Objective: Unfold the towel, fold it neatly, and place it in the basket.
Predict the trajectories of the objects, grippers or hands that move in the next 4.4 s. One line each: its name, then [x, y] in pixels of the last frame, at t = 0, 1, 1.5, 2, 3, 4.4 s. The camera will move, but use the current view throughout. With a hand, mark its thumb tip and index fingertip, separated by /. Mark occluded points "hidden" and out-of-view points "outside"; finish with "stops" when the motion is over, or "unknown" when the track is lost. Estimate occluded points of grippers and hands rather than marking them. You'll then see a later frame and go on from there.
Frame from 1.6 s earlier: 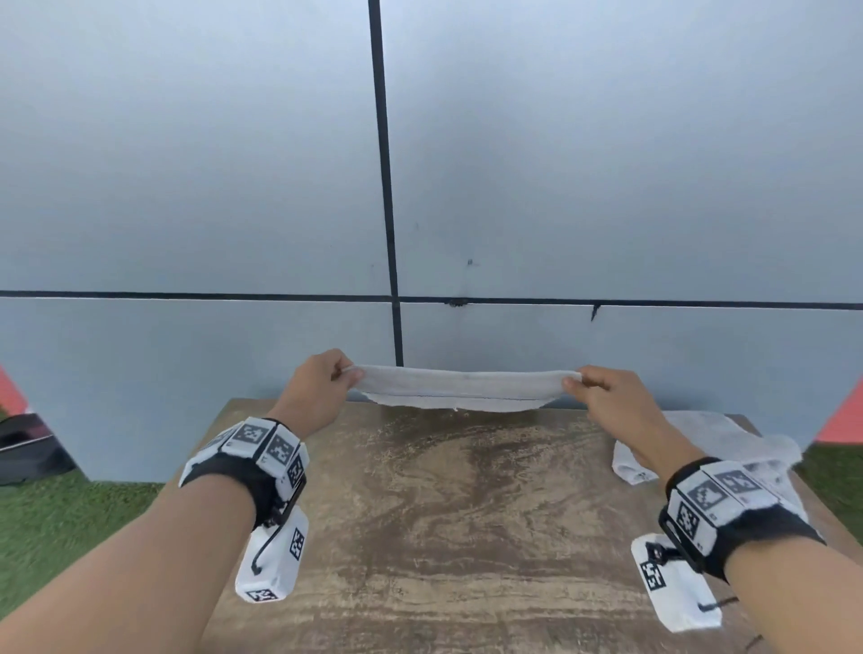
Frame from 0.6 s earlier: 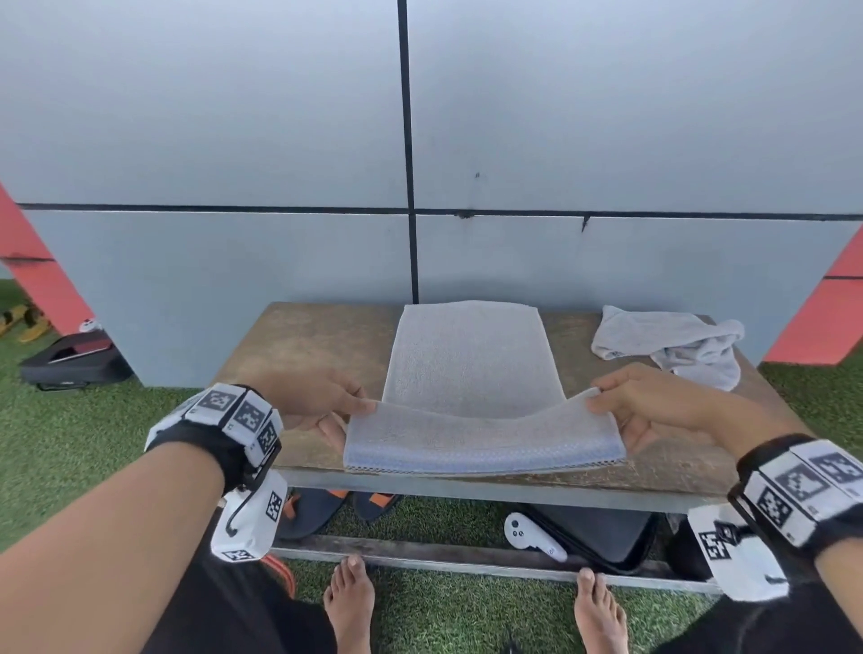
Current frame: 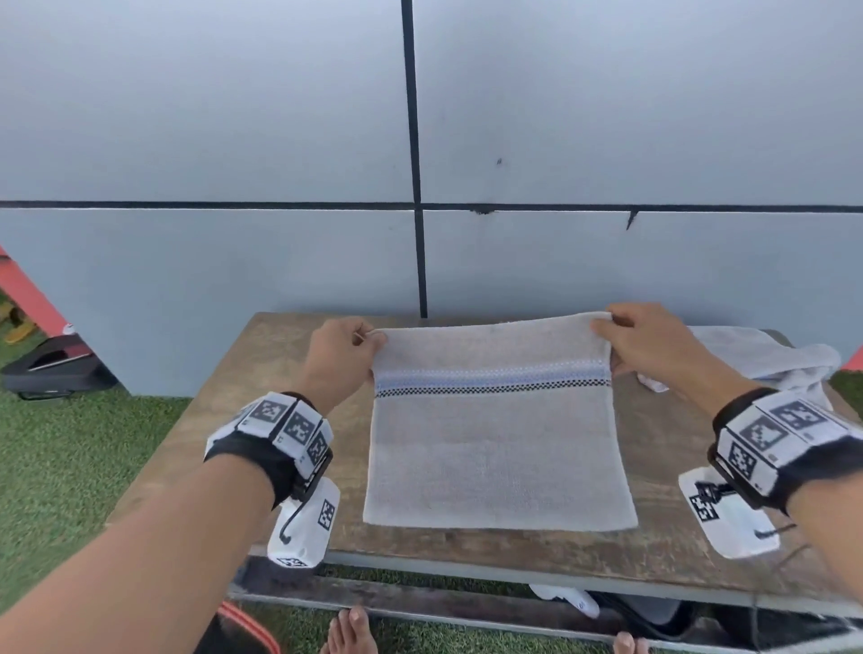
light grey towel with checkered stripe: [496, 425] [497, 425] [513, 433] [527, 432] [517, 432] [519, 431]
left hand: [382, 333]/[378, 350] [399, 349]/[403, 349] [522, 387]/[522, 364] [530, 360]/[527, 356] [516, 347]/[519, 348] [521, 353]/[509, 355]
right hand: [599, 325]/[617, 346] [567, 352]/[548, 353] [540, 363]/[539, 352] [548, 361]/[541, 341] [533, 337]/[538, 335] [528, 339]/[522, 345]

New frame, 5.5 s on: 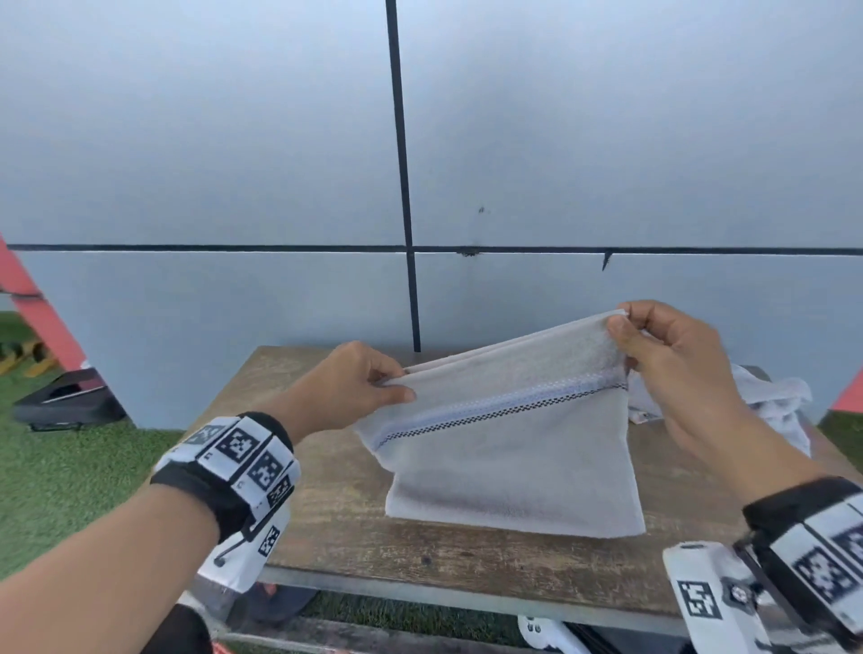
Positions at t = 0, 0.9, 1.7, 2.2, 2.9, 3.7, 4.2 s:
light grey towel with checkered stripe: [519, 432] [481, 318] [481, 503] [476, 483] [478, 477] [483, 382] [483, 482]
left hand: [413, 394]/[405, 402] [350, 228]/[352, 216] [373, 474]/[378, 474] [379, 431]/[379, 440] [389, 424]/[389, 422] [368, 388]/[367, 375] [384, 495]/[358, 515]
right hand: [607, 317]/[603, 324] [644, 213]/[640, 211] [603, 468]/[612, 485] [563, 430]/[562, 437] [559, 424]/[562, 429] [613, 393]/[604, 386] [593, 504]/[615, 534]

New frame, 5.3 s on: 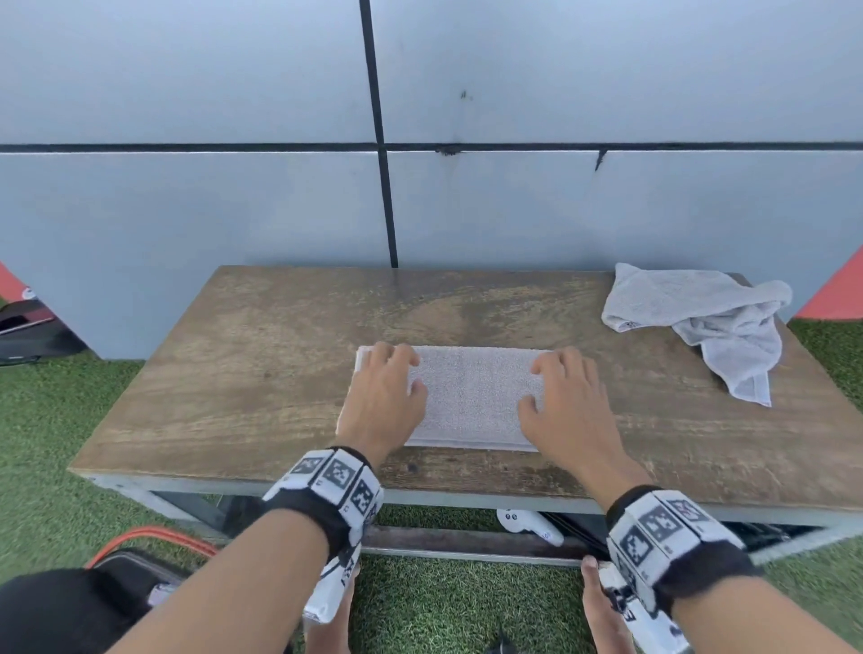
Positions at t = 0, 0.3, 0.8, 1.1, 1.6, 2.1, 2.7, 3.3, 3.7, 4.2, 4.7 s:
light grey towel with checkered stripe: [469, 396] [465, 395] [466, 394] [462, 396] [453, 397] [459, 398] [443, 413] [442, 407] [443, 431] [465, 431] [468, 423]
left hand: [418, 377]/[415, 357] [459, 387]/[460, 352] [457, 385]/[449, 348] [429, 381]/[419, 344] [398, 377]/[389, 344] [398, 387]/[381, 356] [383, 432]/[351, 405] [371, 476]/[371, 453] [403, 446]/[405, 450] [420, 403]/[411, 438] [424, 380]/[412, 408]
right hand: [531, 396]/[534, 374] [472, 390]/[476, 355] [473, 391]/[486, 352] [478, 393]/[501, 351] [492, 394]/[525, 354] [489, 436]/[489, 380] [480, 445]/[473, 396] [441, 480]/[427, 458] [486, 422]/[472, 441] [500, 398]/[512, 434] [505, 388]/[518, 416]

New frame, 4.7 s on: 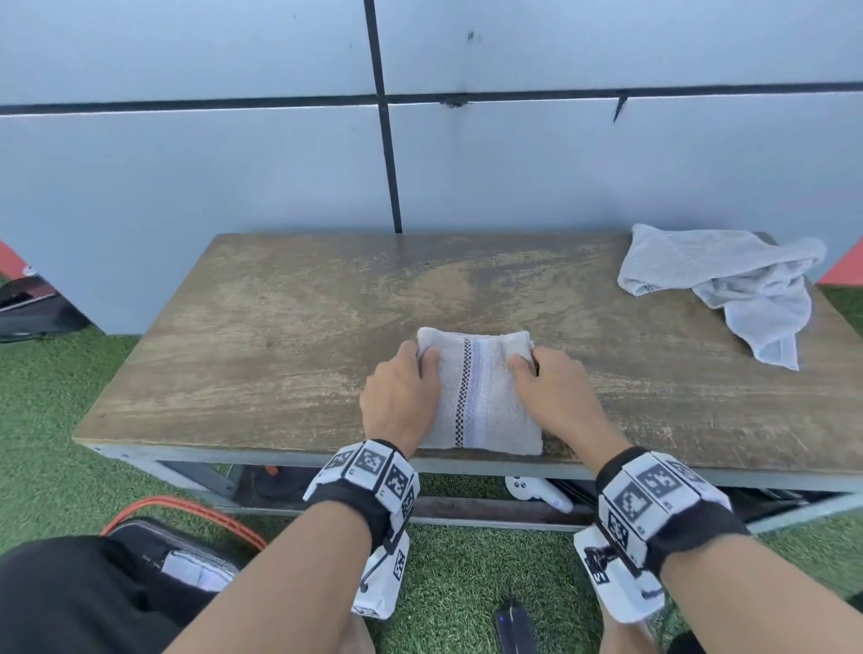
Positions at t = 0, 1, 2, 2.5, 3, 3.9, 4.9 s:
light grey towel with checkered stripe: [477, 390] [484, 386] [469, 382] [472, 390] [446, 390] outside [149, 621]
left hand: [432, 346]/[419, 375] [438, 331]/[432, 331] [441, 357]/[418, 321] [462, 384]/[399, 344] [431, 395]/[419, 406] outside outside/[144, 632]
right hand: [516, 353]/[530, 382] [534, 348]/[554, 340] [482, 373]/[509, 335] [501, 393]/[532, 398] [470, 409]/[502, 426] outside [181, 594]/[168, 590]

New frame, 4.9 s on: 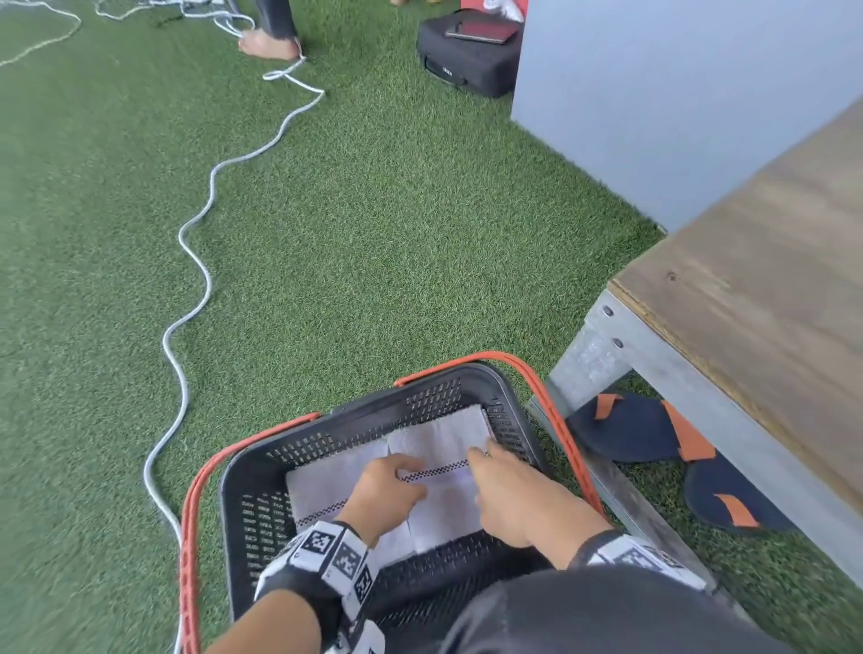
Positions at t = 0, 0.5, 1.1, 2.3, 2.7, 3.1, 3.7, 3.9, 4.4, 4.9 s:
left hand: [418, 491]/[426, 468] [458, 395]/[460, 401] unknown
right hand: [490, 494]/[473, 465] [576, 383]/[559, 371] unknown

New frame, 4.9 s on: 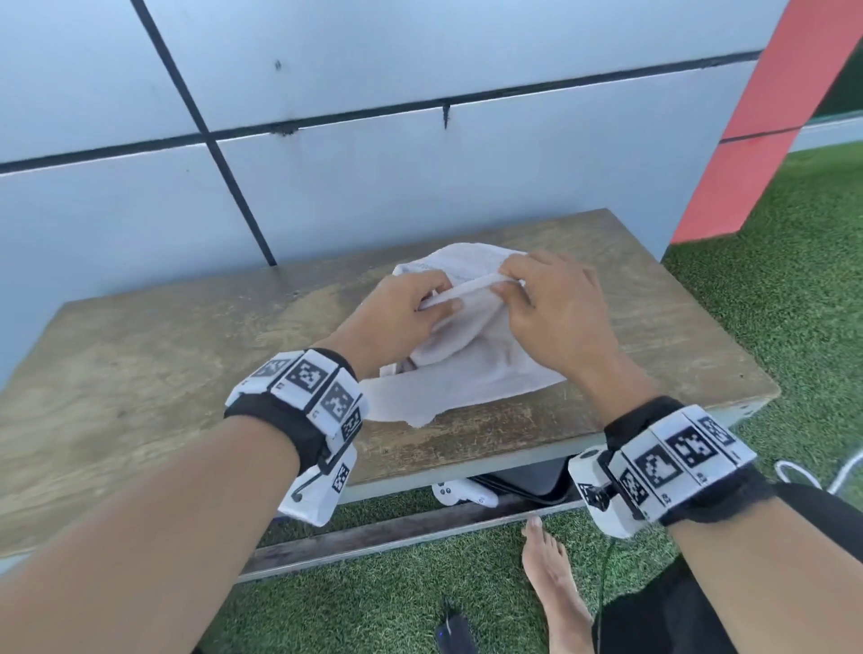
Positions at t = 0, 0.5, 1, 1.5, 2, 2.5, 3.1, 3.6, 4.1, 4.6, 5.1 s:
light grey towel with checkered stripe: [465, 337] [480, 351] [469, 379] [468, 384] [472, 384] [476, 351] [467, 347] [476, 388] [364, 241] [308, 160] [286, 179]
left hand: [453, 299]/[440, 317] [435, 286]/[428, 302] [407, 294]/[407, 309] [387, 286]/[379, 306] [423, 273]/[402, 298] [366, 309]/[345, 333] [280, 290]/[276, 315] [429, 384]/[412, 399] [333, 211]/[310, 234] [164, 91]/[173, 101] [141, 128]/[152, 141]
right hand: [502, 281]/[502, 284] [522, 270]/[519, 279] [442, 292]/[445, 293] [403, 297]/[408, 265] [427, 274]/[425, 268] [527, 242]/[535, 274] [538, 242]/[528, 256] [494, 368]/[489, 380] [366, 208]/[374, 225] [367, 68]/[372, 77] [377, 95]/[382, 102]

